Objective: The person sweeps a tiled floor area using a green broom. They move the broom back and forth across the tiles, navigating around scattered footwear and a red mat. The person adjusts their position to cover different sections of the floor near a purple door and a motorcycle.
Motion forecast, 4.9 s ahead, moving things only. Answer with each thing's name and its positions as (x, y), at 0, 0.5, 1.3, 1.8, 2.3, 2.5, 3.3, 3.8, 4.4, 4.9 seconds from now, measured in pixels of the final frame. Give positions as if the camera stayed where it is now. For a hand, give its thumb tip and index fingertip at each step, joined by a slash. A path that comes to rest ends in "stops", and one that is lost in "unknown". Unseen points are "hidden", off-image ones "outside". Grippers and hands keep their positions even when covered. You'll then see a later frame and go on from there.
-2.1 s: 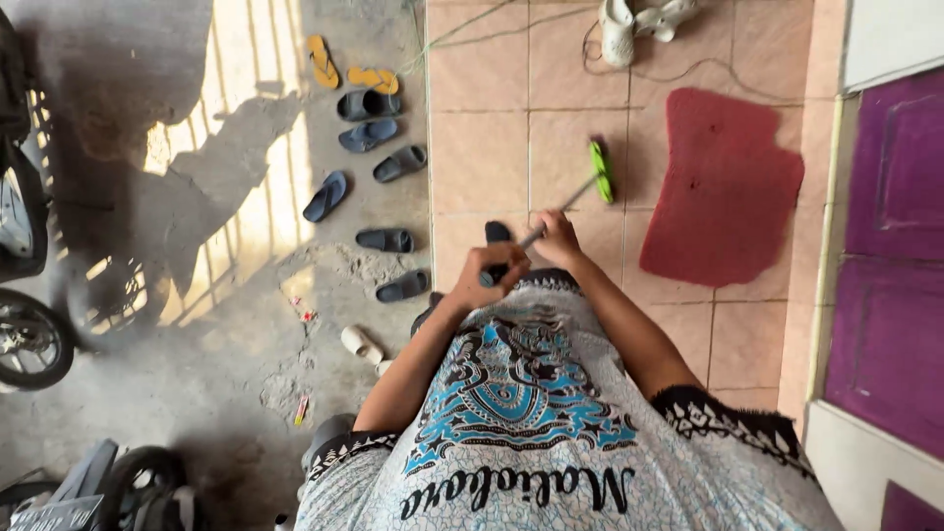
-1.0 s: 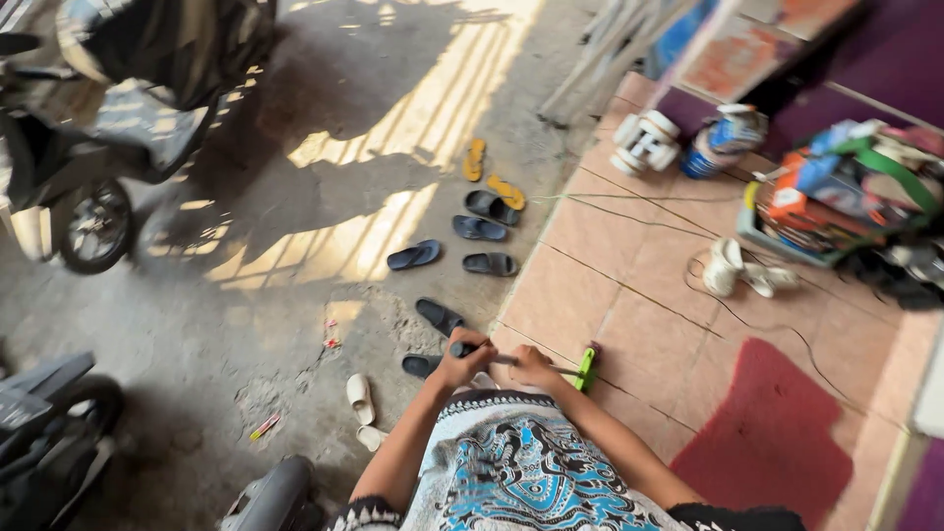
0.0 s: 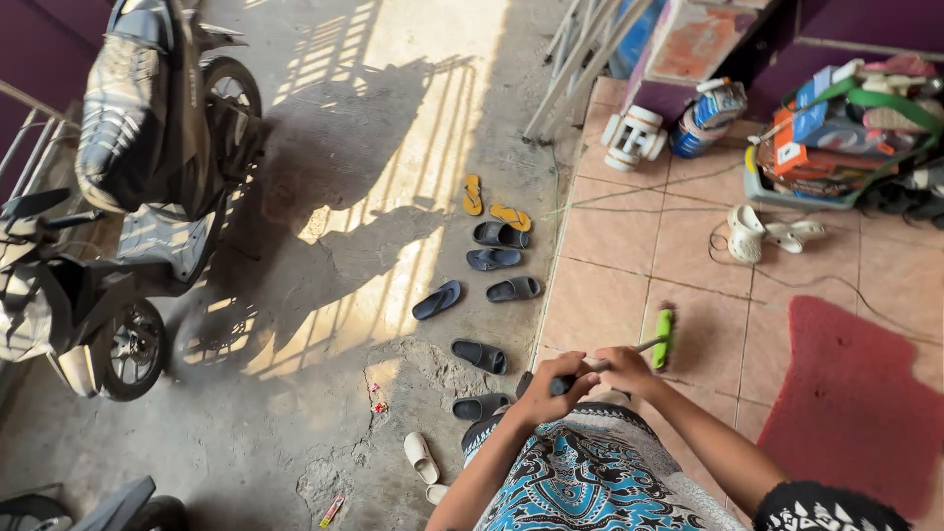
green broom with gray handle: (625, 354) (635, 351) (729, 448) (784, 513) (681, 474) (617, 445) (651, 434) (791, 465) (769, 445) (605, 395)
left hand: (594, 380)/(587, 385) (610, 381)/(582, 378) outside outside outside outside outside outside (752, 495)/(735, 496) (550, 452)/(539, 454)
right hand: (598, 367)/(601, 368) (586, 361)/(587, 355) (645, 438)/(648, 429) (694, 484)/(706, 485) (596, 482)/(618, 486) (546, 463)/(571, 468) (586, 444)/(600, 453) (709, 472)/(708, 474) (694, 449)/(699, 446) (543, 410)/(546, 404)

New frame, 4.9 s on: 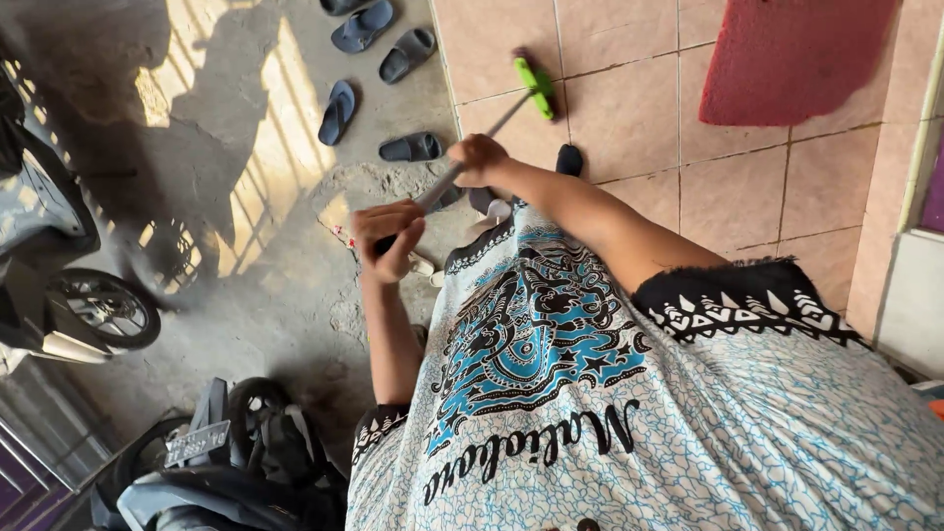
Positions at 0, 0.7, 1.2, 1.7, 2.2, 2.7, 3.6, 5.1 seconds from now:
green broom with gray handle: (491, 133) (538, 42) outside outside outside outside outside outside
left hand: (417, 227)/(412, 233) (484, 141)/(467, 158) outside outside outside outside outside outside
right hand: (459, 178)/(461, 169) (505, 66)/(516, 73) (611, 27)/(618, 20) (551, 34)/(552, 32) (441, 17)/(456, 19) outside outside outside

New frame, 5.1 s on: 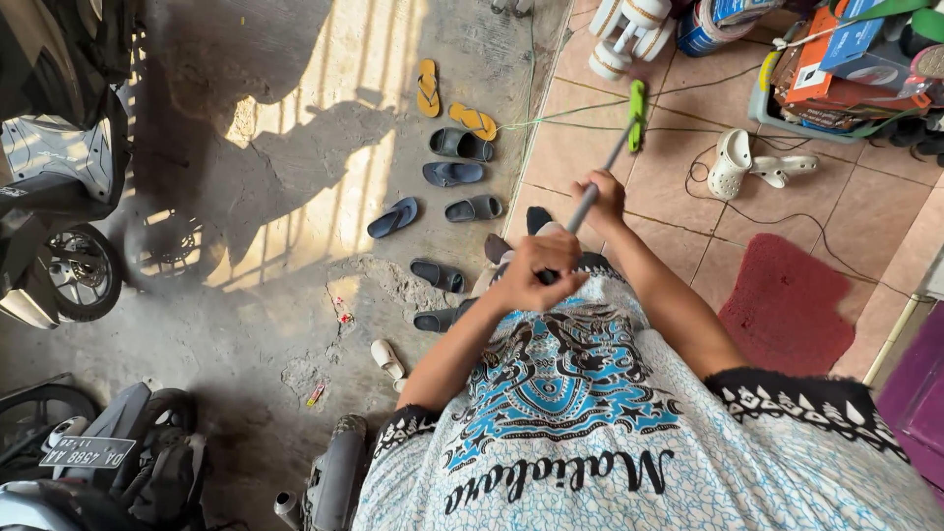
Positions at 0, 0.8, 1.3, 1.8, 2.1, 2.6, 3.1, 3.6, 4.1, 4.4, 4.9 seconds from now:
green broom with gray handle: (606, 167) (508, 166) (607, 239) (691, 323) (696, 352) (705, 371) (632, 366) (500, 406) (470, 443) (567, 439) (601, 449)
left hand: (583, 272)/(556, 277) (545, 247)/(516, 266) (642, 341)/(618, 327) (642, 339)/(630, 349) (645, 374)/(628, 386) (669, 420)/(651, 424) (563, 391)/(552, 408) (444, 501)/(442, 512) outside outside/(500, 527) (555, 512)/(536, 510)
right hand: (575, 185)/(586, 190) (497, 195)/(508, 196) (587, 246)/(597, 251) (648, 317)/(650, 312) (644, 340)/(650, 329) (659, 356)/(662, 346) (605, 360)/(593, 341) (490, 384)/(480, 383) (478, 407)/(475, 402) (549, 411)/(555, 398) (570, 423)/(576, 414)

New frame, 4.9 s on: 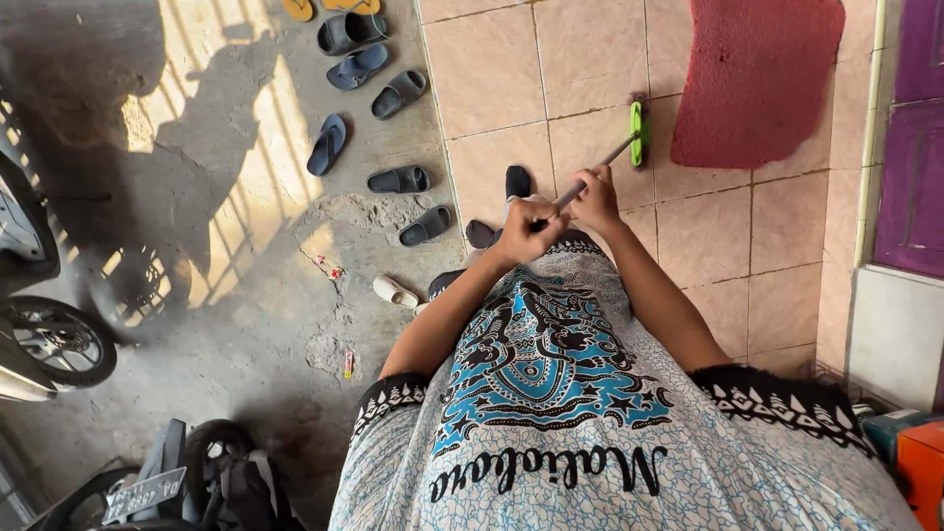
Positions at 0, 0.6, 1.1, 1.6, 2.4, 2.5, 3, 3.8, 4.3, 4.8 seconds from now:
green broom with gray handle: (599, 167) (426, 221) (468, 170) (578, 151) (451, 213) (451, 209) (499, 199) (629, 178) (497, 204) (542, 198)
left hand: (563, 217)/(545, 232) (470, 334)/(446, 340) (507, 311)/(484, 308) (540, 207)/(521, 223) (500, 302)/(481, 329) (527, 309)/(505, 334) (556, 328)/(545, 335) (614, 219)/(599, 232) (544, 282)/(520, 308) (649, 316)/(640, 308)
right hand: (570, 196)/(572, 182) (423, 235)/(425, 234) (459, 191)/(462, 188) (546, 172)/(545, 168) (453, 227)/(448, 228) (458, 225)/(454, 229) (513, 218)/(508, 217) (588, 197)/(591, 190) (481, 236)/(476, 231) (536, 216)/(534, 210)

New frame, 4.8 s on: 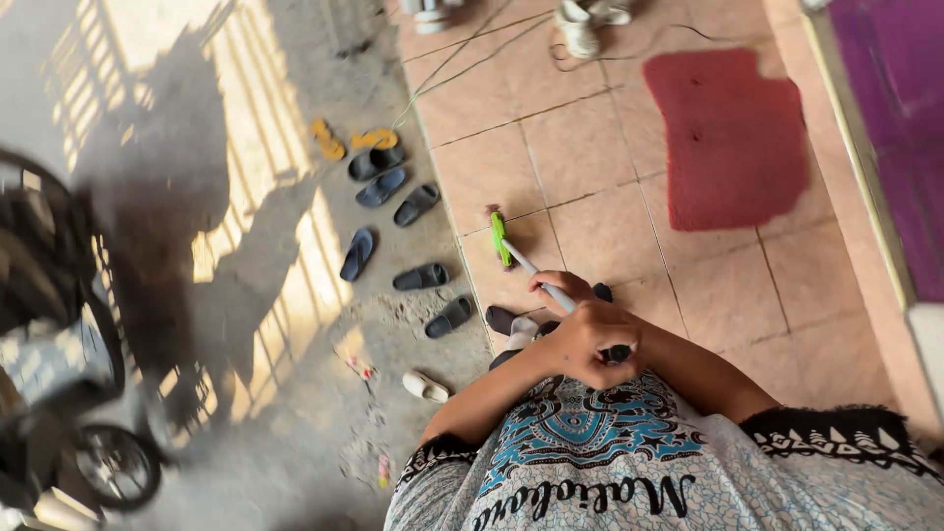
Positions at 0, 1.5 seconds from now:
green broom with gray handle: (533, 271) (861, 377)
left hand: (633, 362)/(623, 355) (834, 390)/(840, 380)
right hand: (538, 291)/(535, 285) (793, 392)/(820, 401)

